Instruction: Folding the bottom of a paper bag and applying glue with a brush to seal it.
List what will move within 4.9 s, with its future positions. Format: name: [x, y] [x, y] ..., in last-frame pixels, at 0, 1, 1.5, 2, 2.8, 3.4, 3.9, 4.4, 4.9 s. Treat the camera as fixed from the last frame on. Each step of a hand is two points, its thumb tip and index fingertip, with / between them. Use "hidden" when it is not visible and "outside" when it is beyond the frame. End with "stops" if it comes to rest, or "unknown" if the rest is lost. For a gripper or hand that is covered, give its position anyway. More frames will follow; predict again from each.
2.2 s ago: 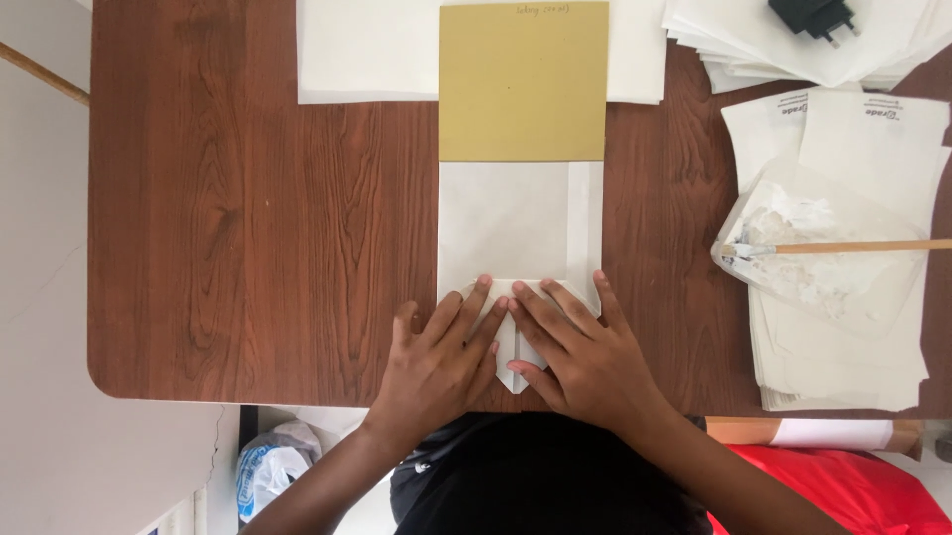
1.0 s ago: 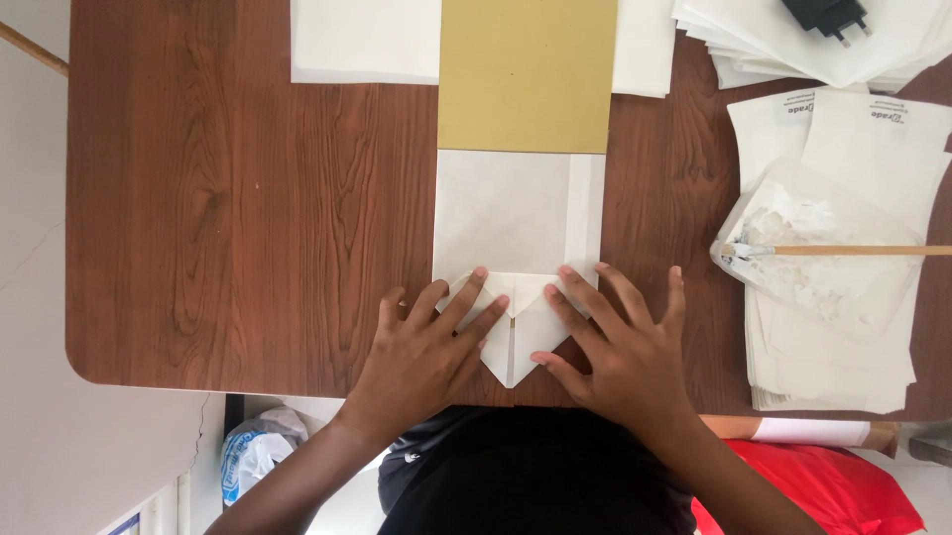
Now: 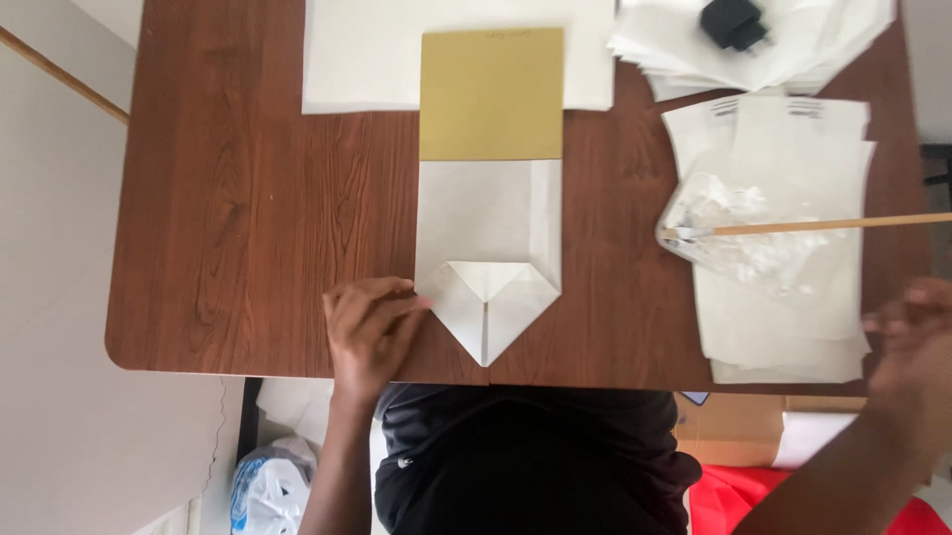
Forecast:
wooden-handled glue brush: [818, 226] [936, 332] [938, 325] [933, 334] outside [811, 336] [697, 349] [627, 398] [616, 396]
left hand: [426, 300]/[419, 299] [692, 306]/[683, 253] [695, 273]/[682, 213] [686, 267]/[677, 214] [685, 264]/[675, 209] [561, 274]/[574, 276] [467, 326]/[476, 264] [461, 307]/[476, 267] [461, 307]/[474, 267]
right hand: outside/[938, 285] outside outside/[951, 319] outside/[940, 321] outside unknown

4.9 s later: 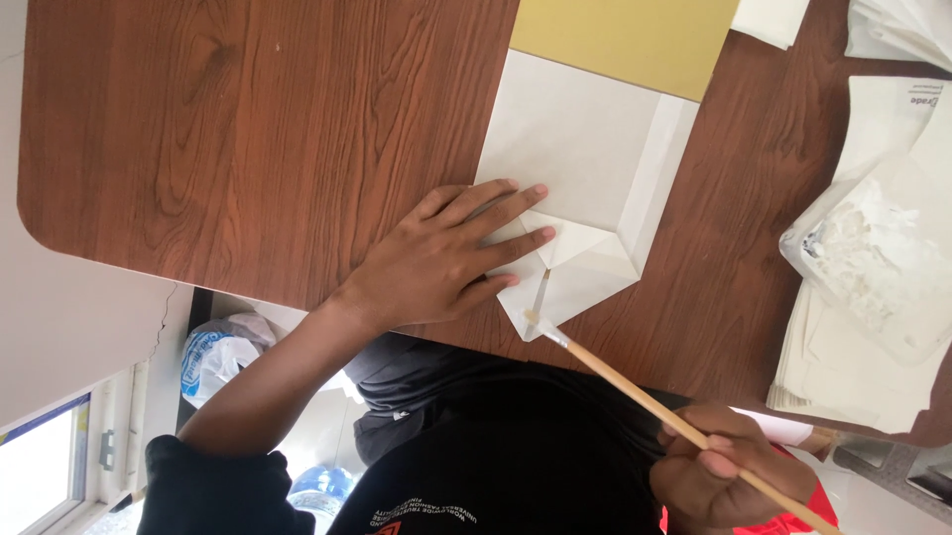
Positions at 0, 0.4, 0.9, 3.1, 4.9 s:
wooden-handled glue brush: [690, 432] [683, 441] [699, 438] [688, 443] [870, 394]
left hand: [521, 279]/[550, 232] [519, 278]/[548, 232] [516, 280]/[546, 231] [507, 266]/[550, 233] [522, 266]/[549, 238]
right hand: [723, 446]/[718, 445] [716, 464]/[711, 455] [755, 473]/[782, 448] [694, 440]/[683, 431] [928, 426]/outside

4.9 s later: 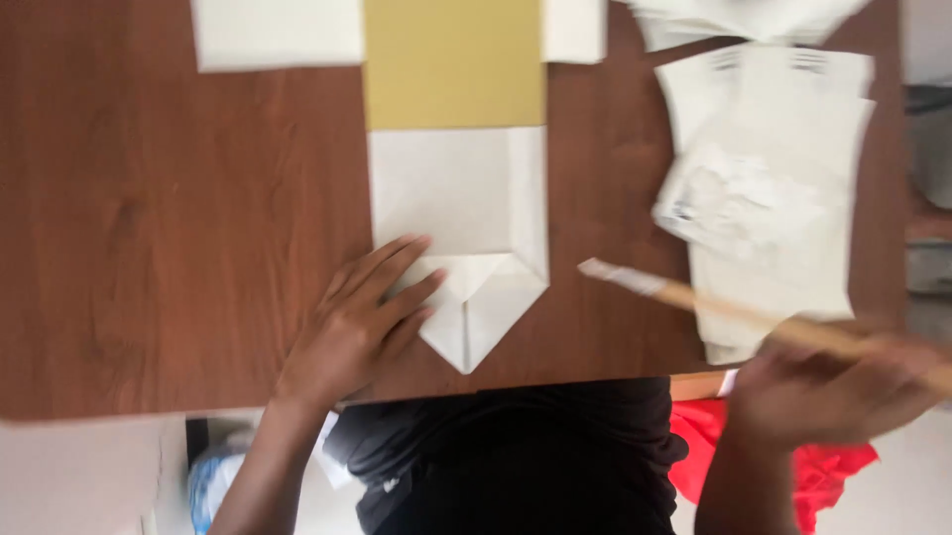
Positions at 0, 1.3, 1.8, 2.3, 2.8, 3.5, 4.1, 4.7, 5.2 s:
wooden-handled glue brush: [773, 324] [764, 208] stops
left hand: [426, 307]/[439, 276] [430, 317]/[417, 271] [425, 313]/[409, 274] stops
right hand: [830, 337]/[891, 341] [804, 288]/[813, 340] [474, 368]/[474, 377] [457, 374]/[472, 386] [463, 369]/[480, 383] [465, 368]/[483, 385] [458, 335]/[468, 329] [457, 286]/[465, 291] [510, 319]/[516, 305]

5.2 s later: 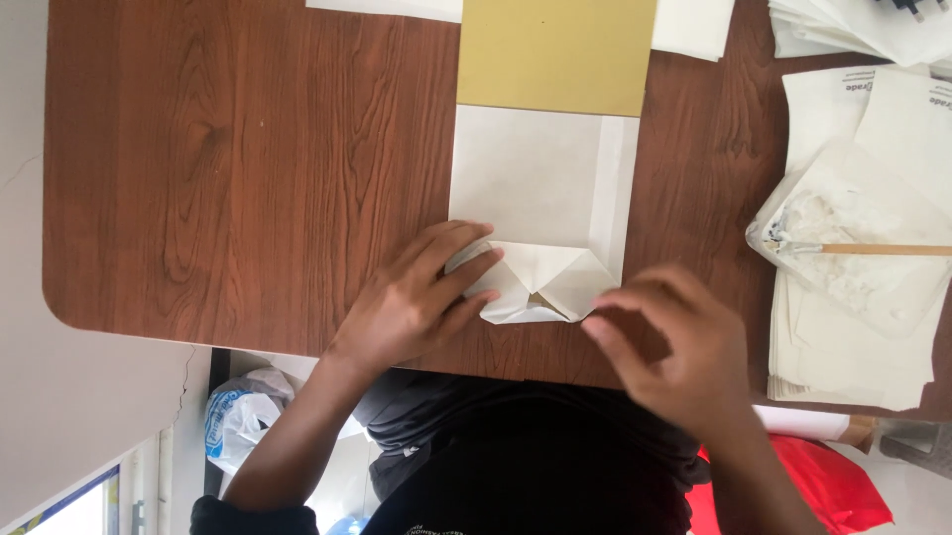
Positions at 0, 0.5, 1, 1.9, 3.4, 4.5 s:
left hand: [495, 291]/[495, 260] [525, 350]/[504, 324] [480, 322]/[510, 298] [489, 316]/[526, 284] [515, 312]/[511, 298] [519, 289]/[520, 281]
right hand: [592, 318]/[599, 305] [571, 334]/[581, 320] [578, 339]/[570, 331] [566, 342]/[565, 336] [567, 299]/[561, 299] [559, 290]/[567, 296]

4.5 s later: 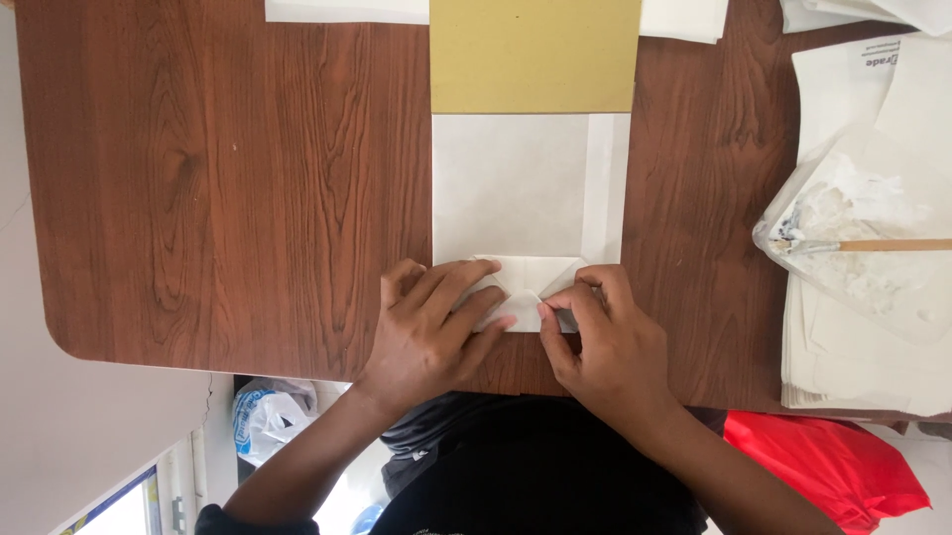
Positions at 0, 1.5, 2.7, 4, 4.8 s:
left hand: [505, 307]/[506, 298] [498, 309]/[515, 304] [508, 331]/[525, 297] [519, 325]/[523, 302] [520, 311]/[521, 305]
right hand: [548, 305]/[557, 311] [562, 306]/[573, 255] [536, 317]/[578, 236] [560, 332]/[564, 256] [553, 316]/[556, 259]

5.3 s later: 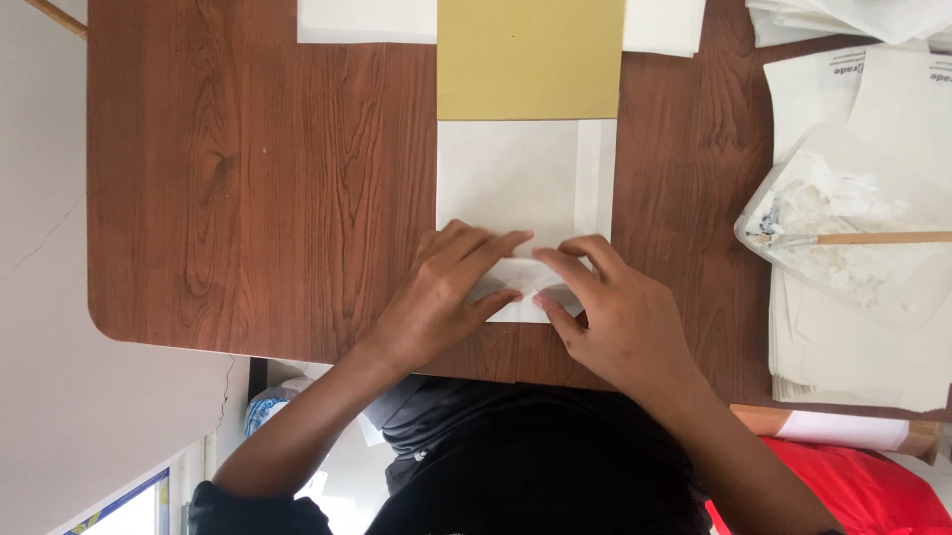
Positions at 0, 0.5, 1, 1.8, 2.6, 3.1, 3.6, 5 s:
white paper bag: [525, 217] [525, 220] [525, 223] [526, 228] [525, 227] [501, 279] [471, 295] hidden
yellow cardboard template: [530, 59] [530, 59] [530, 59] [530, 59] [514, 33] [357, 84] [169, 204] [344, 213]
left hand: [516, 294]/[524, 241] [515, 316]/[523, 298] [507, 328]/[512, 319] [541, 388]/[514, 317] [545, 406]/[515, 342] [329, 320]/[327, 200] [260, 325]/[222, 250] [288, 185]/[245, 146]
right hand: [544, 299]/[538, 253] [543, 311]/[537, 309] [545, 322]/[544, 329] [592, 280]/[617, 252] [544, 328]/[609, 261] [595, 361]/[614, 273] [576, 364]/[568, 357] unknown

